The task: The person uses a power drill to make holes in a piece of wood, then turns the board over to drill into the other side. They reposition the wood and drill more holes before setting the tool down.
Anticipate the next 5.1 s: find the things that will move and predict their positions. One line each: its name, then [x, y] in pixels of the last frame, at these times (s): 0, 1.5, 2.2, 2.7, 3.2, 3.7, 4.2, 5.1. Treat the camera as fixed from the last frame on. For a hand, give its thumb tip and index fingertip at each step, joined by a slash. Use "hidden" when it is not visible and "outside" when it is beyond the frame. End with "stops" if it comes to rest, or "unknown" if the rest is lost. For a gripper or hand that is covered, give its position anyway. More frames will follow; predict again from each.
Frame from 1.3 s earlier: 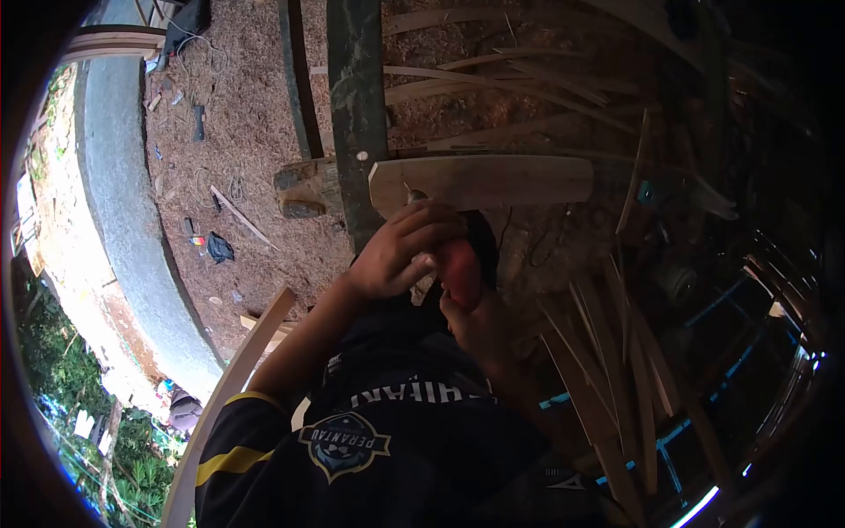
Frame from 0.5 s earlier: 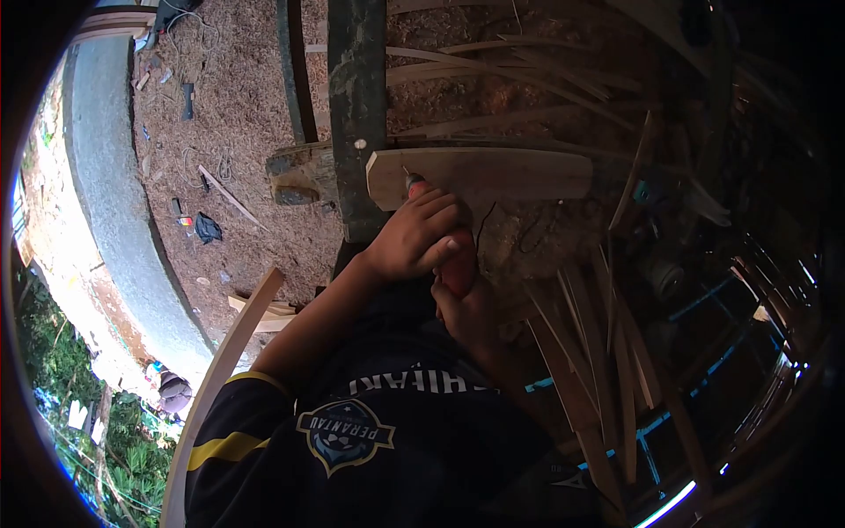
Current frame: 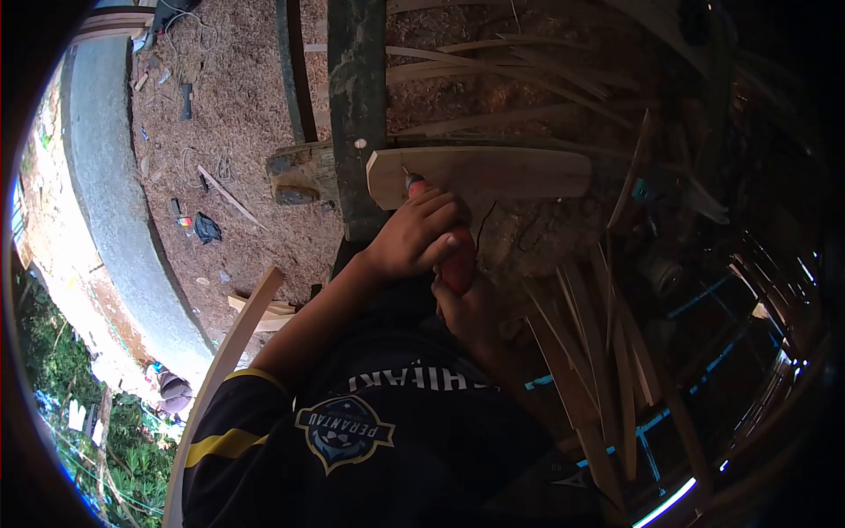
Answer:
red power drill: [449, 244] [452, 226] [449, 224] [440, 218] [441, 220] [437, 219] [435, 216] [433, 212]
left hand: [460, 241]/[459, 224] [472, 231]/[465, 208] [466, 225]/[465, 208] [457, 219]/[456, 212] [460, 221]/[459, 211] [366, 139]/[354, 129] [367, 141]/[341, 118] [367, 145]/[342, 118]
right hand: [437, 283]/[438, 276] [438, 267]/[440, 270] [434, 268]/[435, 263] [424, 262]/[428, 243] [433, 267]/[435, 260] [431, 265]/[433, 267] [428, 255]/[434, 259] [423, 252]/[428, 252]

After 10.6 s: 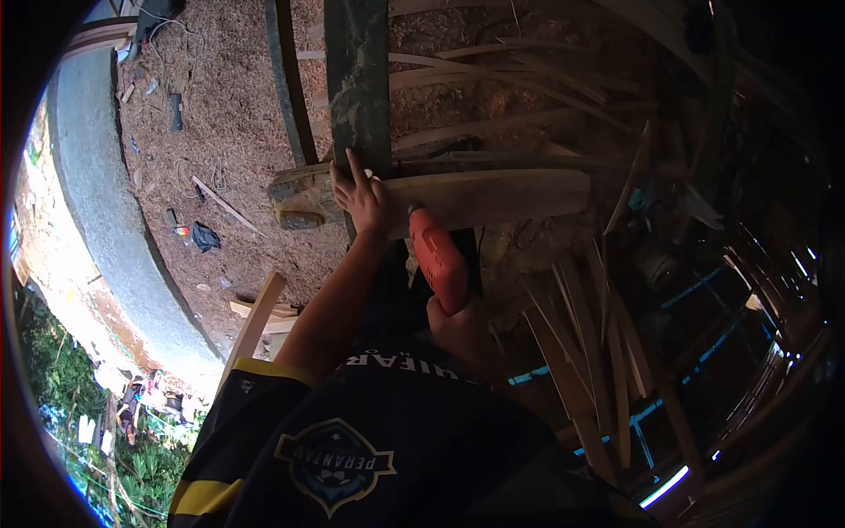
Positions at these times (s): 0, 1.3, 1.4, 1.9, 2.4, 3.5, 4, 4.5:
red power drill: [438, 257] [445, 277] [450, 283] [441, 278] [445, 271] [441, 270] [470, 292] [520, 308]
right hand: [432, 300]/[436, 305] [431, 299]/[436, 301] [431, 305]/[436, 311] [432, 308]/[436, 311] [435, 302]/[441, 304] [434, 308]/[440, 315] [465, 336]/[464, 327] [503, 344]/[501, 331]

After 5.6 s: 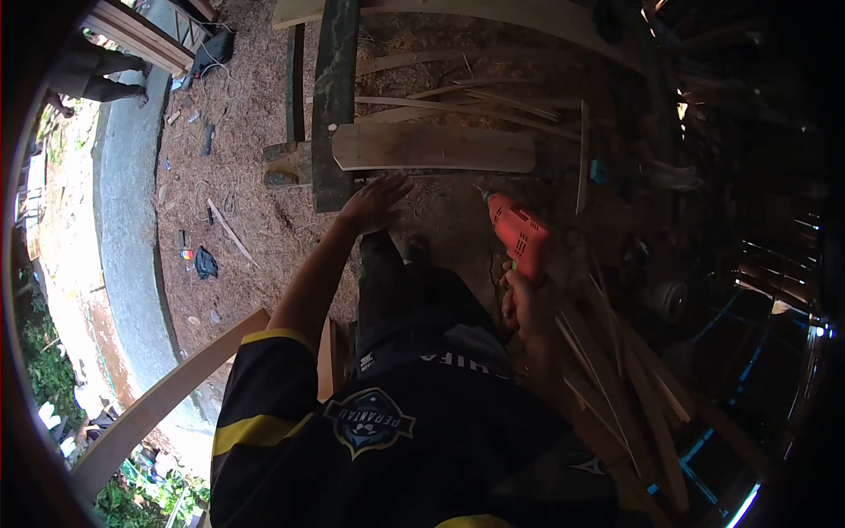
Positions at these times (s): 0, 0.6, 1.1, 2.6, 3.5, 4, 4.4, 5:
red power drill: [520, 234] [480, 218] [434, 194] [434, 138] [426, 137] [413, 133] [424, 135] [432, 135]
left hand: [399, 210]/[403, 176] [359, 171]/[352, 140] [352, 166]/[351, 136] [349, 156]/[352, 133] [349, 155]/[346, 134] [342, 178]/[360, 157] [346, 180]/[360, 158] [356, 149]/[354, 125]
right hand: [511, 271]/[506, 266] [474, 261]/[472, 258] [419, 237]/[420, 235] [425, 173]/[424, 175] [417, 170]/[418, 175] [408, 165]/[408, 170] [415, 167]/[415, 173] [423, 167]/[423, 175]

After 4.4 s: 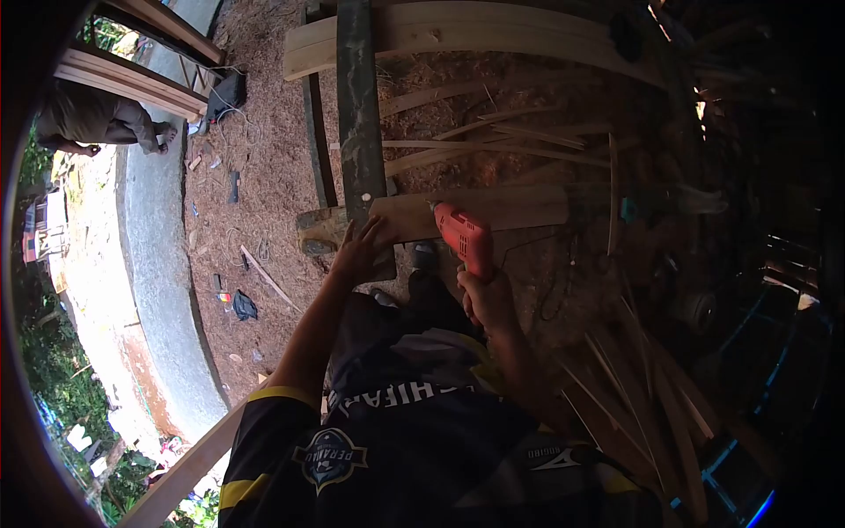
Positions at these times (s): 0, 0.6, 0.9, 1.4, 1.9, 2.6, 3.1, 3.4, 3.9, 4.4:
red power drill: [466, 238] [474, 239] [463, 237] [440, 231] [425, 234] [415, 229] [410, 222] [406, 214] stops
left hand: [389, 262]/[400, 239] [394, 228]/[389, 202] [389, 227]/[384, 197] [383, 234]/[383, 201] [385, 228]/[380, 222] [377, 198]/[388, 201] [423, 186]/[430, 210] [427, 192]/[426, 204] [424, 188]/[422, 201] [416, 181]/[415, 195]
right hand: [461, 274]/[461, 277] [469, 275]/[468, 280] [461, 272]/[461, 277] [441, 266]/[442, 272] [422, 268]/[426, 272] [411, 265]/[417, 268] [407, 249]/[410, 261] [400, 249]/[404, 264] [395, 246]/[401, 260] [397, 246]/[401, 257]

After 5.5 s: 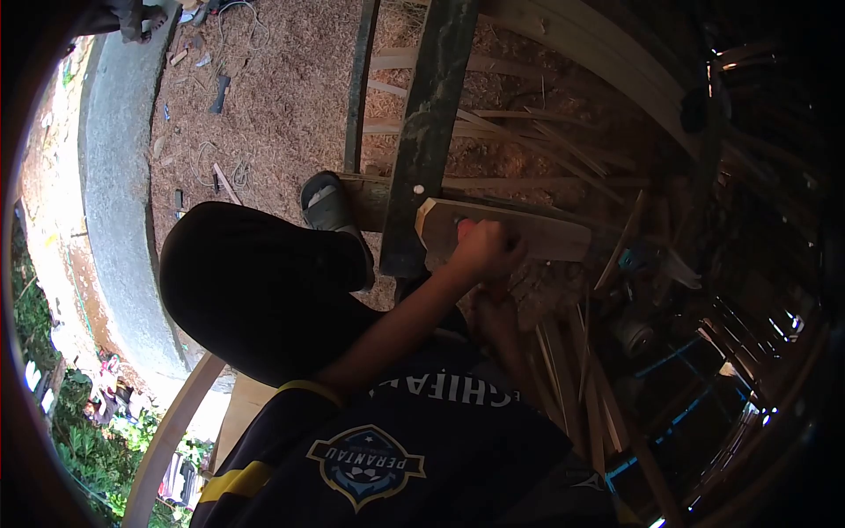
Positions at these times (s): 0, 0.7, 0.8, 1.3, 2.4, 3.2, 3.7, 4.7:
red power drill: [487, 257] [487, 254] [487, 253] [488, 252] [486, 253] [486, 251] [489, 257] [544, 295]
left hand: [524, 244]/[511, 247] [524, 241]/[509, 244] [523, 239]/[509, 243] [522, 237]/[507, 241] [516, 232]/[506, 236] [434, 186]/[426, 171] unknown
right hand: [476, 294]/[474, 305] [476, 290]/[474, 302] [475, 291]/[473, 301] [474, 289]/[473, 300] [472, 287]/[470, 290] [475, 288]/[474, 291] [478, 295]/[477, 297] [525, 327]/[521, 323]

